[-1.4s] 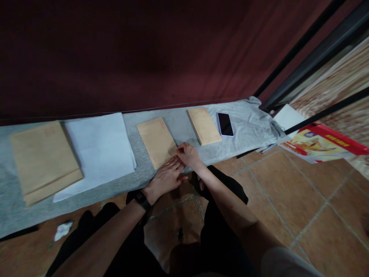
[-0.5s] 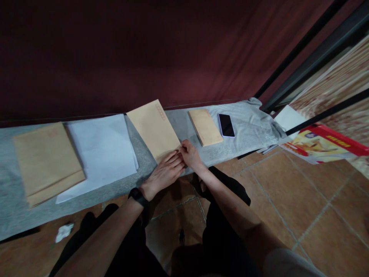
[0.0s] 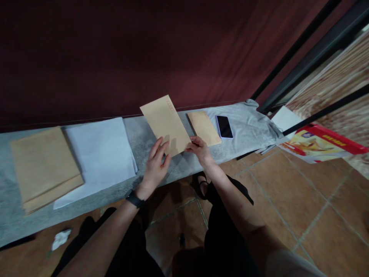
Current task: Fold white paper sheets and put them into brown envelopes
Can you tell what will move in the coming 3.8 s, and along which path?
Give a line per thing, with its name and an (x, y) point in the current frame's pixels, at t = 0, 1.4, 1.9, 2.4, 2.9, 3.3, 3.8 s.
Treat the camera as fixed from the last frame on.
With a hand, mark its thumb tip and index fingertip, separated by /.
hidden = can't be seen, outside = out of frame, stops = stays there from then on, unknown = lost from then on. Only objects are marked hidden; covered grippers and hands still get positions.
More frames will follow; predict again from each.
brown envelope: (166, 126) (204, 130) stops
brown envelope: (45, 163) (45, 163) (45, 163) (45, 163) (42, 161) (44, 162) (73, 135)
left hand: (170, 155)/(170, 143) (172, 163)/(180, 158) (165, 163)/(171, 160) (135, 167)/(123, 154) (76, 168)/(30, 171) (69, 175)/(14, 182) (77, 154)/(65, 158)
right hand: (188, 143)/(189, 140) (220, 139)/(221, 136) (220, 140)/(222, 136) (221, 138)/(220, 135) (207, 139)/(204, 137) (198, 143)/(194, 140) (181, 150)/(179, 149)

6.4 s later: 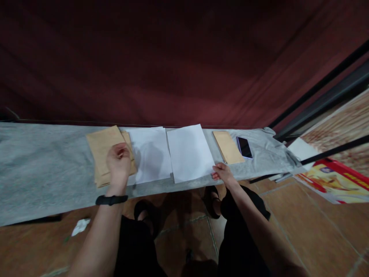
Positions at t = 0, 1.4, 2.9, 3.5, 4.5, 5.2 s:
left hand: (128, 151)/(128, 147) (188, 157)/(184, 146) (191, 180)/(194, 168) (187, 169)/(188, 169) (184, 155)/(180, 159) (179, 150)/(176, 151)
right hand: (210, 165)/(216, 168) (200, 158)/(202, 149) (205, 166)/(203, 156) (217, 168)/(207, 161) (210, 158)/(210, 161) (209, 153)/(211, 152)

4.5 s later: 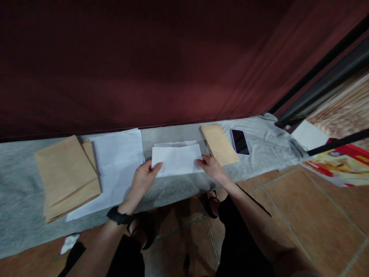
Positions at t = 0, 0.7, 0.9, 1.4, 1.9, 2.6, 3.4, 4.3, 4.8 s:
left hand: (162, 164)/(159, 169) (157, 157)/(155, 158) (156, 159)/(154, 156) (157, 158)/(154, 154) (159, 158)/(155, 152) (180, 164)/(176, 152) (165, 161)/(161, 150) (162, 165)/(162, 153) (176, 169)/(176, 157)
right hand: (197, 162)/(198, 165) (196, 155)/(199, 153) (195, 155)/(199, 152) (181, 157)/(181, 148) (178, 160)/(180, 149) (181, 160)/(181, 150) (191, 159)/(191, 149) (188, 160)/(187, 150) (178, 169)/(176, 158)

